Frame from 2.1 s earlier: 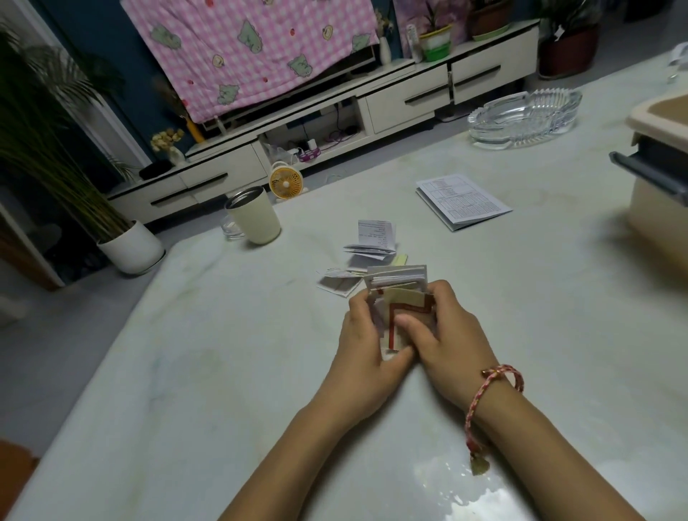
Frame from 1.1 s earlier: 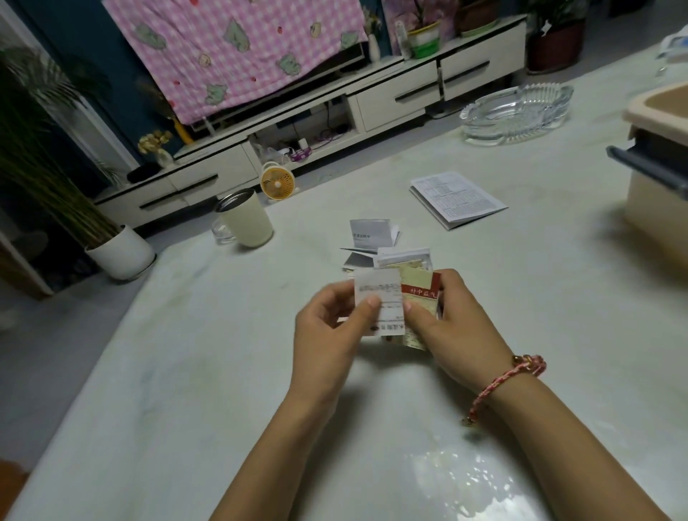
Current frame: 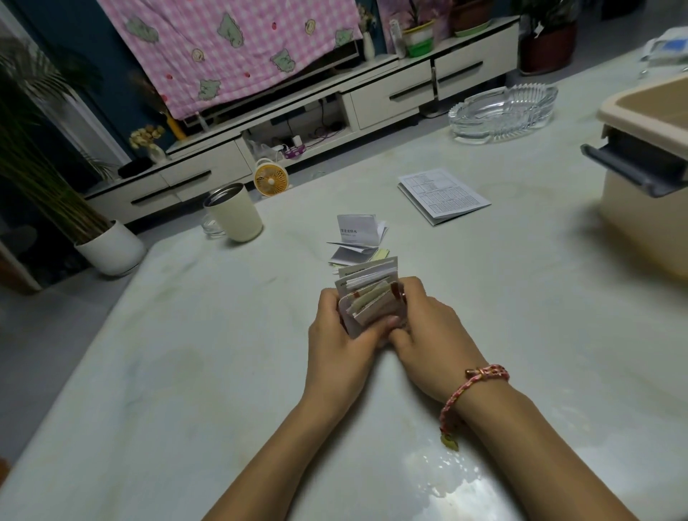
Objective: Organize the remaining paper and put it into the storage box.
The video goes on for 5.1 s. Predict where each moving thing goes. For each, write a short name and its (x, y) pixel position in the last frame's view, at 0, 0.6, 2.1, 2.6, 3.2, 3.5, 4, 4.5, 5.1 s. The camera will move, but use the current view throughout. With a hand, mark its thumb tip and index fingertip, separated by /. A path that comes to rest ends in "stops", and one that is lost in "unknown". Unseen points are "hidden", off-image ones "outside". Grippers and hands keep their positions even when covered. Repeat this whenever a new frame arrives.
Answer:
thick stack of folded leaflets: (371, 294) (475, 394) (476, 409) (482, 407) (487, 384) (510, 351) (535, 360) (541, 371) (649, 278)
small white printed leaflet: (378, 308) (482, 383) hidden hidden hidden hidden hidden hidden hidden
left hand: (396, 318)/(364, 293) (387, 277)/(402, 282) (503, 430)/(480, 359) (514, 446)/(470, 347) (515, 408)/(506, 375) (511, 363)/(493, 337) (529, 373)/(498, 319) (536, 378)/(503, 325) (662, 294)/(622, 281)
right hand: (393, 316)/(386, 282) (512, 388)/(481, 364) (492, 339)/(495, 343) (485, 326)/(498, 341) (496, 299)/(516, 332) (499, 353)/(483, 322) (515, 384)/(516, 279) (541, 354)/(509, 312) (658, 275)/(682, 235)

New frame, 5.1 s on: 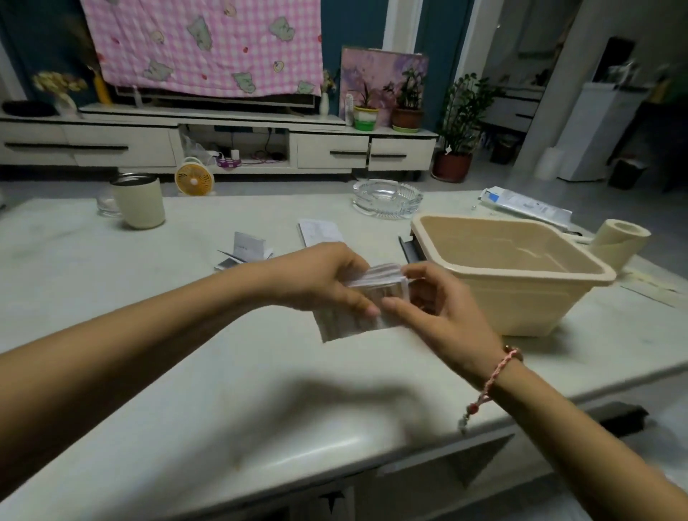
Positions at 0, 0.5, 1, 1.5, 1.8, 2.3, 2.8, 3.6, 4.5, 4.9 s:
thick stack of folded leaflets: (363, 302) (522, 232) (455, 266) (430, 323) (434, 327) (429, 324) (432, 301) (436, 267) (436, 267) hidden
left hand: (378, 317)/(366, 307) (495, 267)/(444, 284) (456, 249)/(440, 277) (417, 331)/(413, 319) (407, 333)/(403, 323) (413, 329)/(410, 313) (416, 309)/(412, 289) (396, 248)/(379, 235) (220, 262)/(232, 248) (189, 253)/(191, 240)
right hand: (374, 304)/(382, 285) (534, 235)/(539, 228) (462, 279)/(466, 283) (428, 306)/(435, 310) (436, 309)/(440, 311) (440, 333)/(431, 319) (447, 302)/(440, 285) (435, 242)/(435, 239) (264, 244)/(280, 231) (256, 243)/(251, 241)

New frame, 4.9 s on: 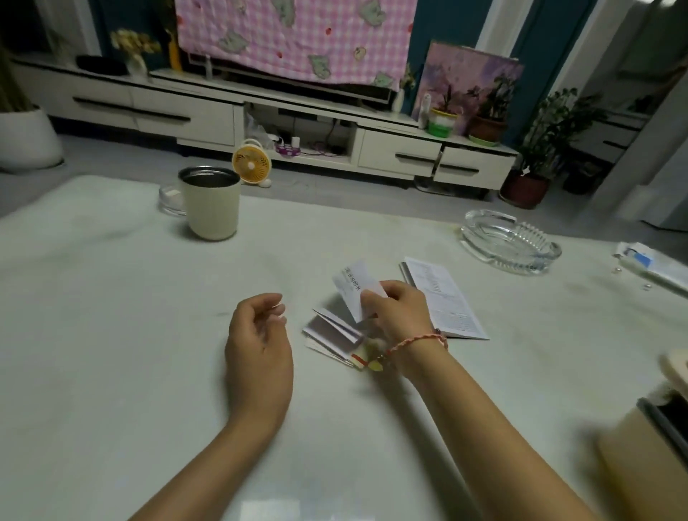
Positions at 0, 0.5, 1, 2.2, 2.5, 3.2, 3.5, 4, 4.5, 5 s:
small white folded leaflet with heading: (359, 289) (258, 309) (290, 318) hidden hidden hidden hidden hidden hidden hidden
small white folded leaflet with dark print: (333, 333) (320, 335) (314, 317) (302, 334) (305, 336) (328, 323) (325, 331) (330, 342) (330, 330) (352, 361)
yellow and red leaflet: (363, 354) hidden hidden (353, 322) (329, 332) (342, 343) (347, 348) (357, 357) (355, 355) hidden
large white folded instruction sheet: (444, 299) (444, 299) (444, 299) (444, 299) (444, 299) (444, 299) (444, 299) (428, 295) (386, 375) (378, 423)
left hand: (271, 310)/(279, 294) (263, 295)/(272, 298) (292, 304)/(288, 290) (280, 297)/(299, 303) (294, 300)/(296, 310) (328, 334)/(336, 313) (319, 319)/(327, 320) (325, 322)/(339, 313) (329, 319)/(343, 313) (388, 433)/(346, 383)
right hand: (359, 300)/(353, 298) (322, 324)/(330, 318) (325, 315)/(312, 301) (360, 314)/(360, 322) (323, 330)/(313, 339) (332, 337)/(326, 314) (326, 324)/(328, 333) (456, 318)/(455, 314) (422, 448)/(427, 424) (418, 445)/(431, 444)

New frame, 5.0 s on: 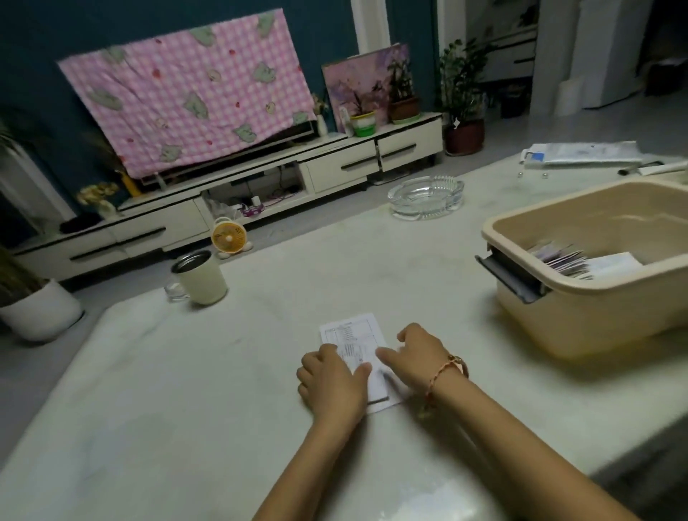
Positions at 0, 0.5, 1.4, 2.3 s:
small white folded leaflet with dark print: (319, 324) (339, 335) (388, 326) hidden
large white folded instruction sheet: (359, 357) (351, 332) (393, 296) (597, 275)
left hand: (361, 356)/(328, 342) (351, 342)/(323, 326) (399, 322)/(390, 304) (574, 256)/(569, 263)
right hand: (377, 352)/(389, 350) (367, 346)/(366, 336) (406, 316)/(419, 308) (605, 235)/(593, 230)

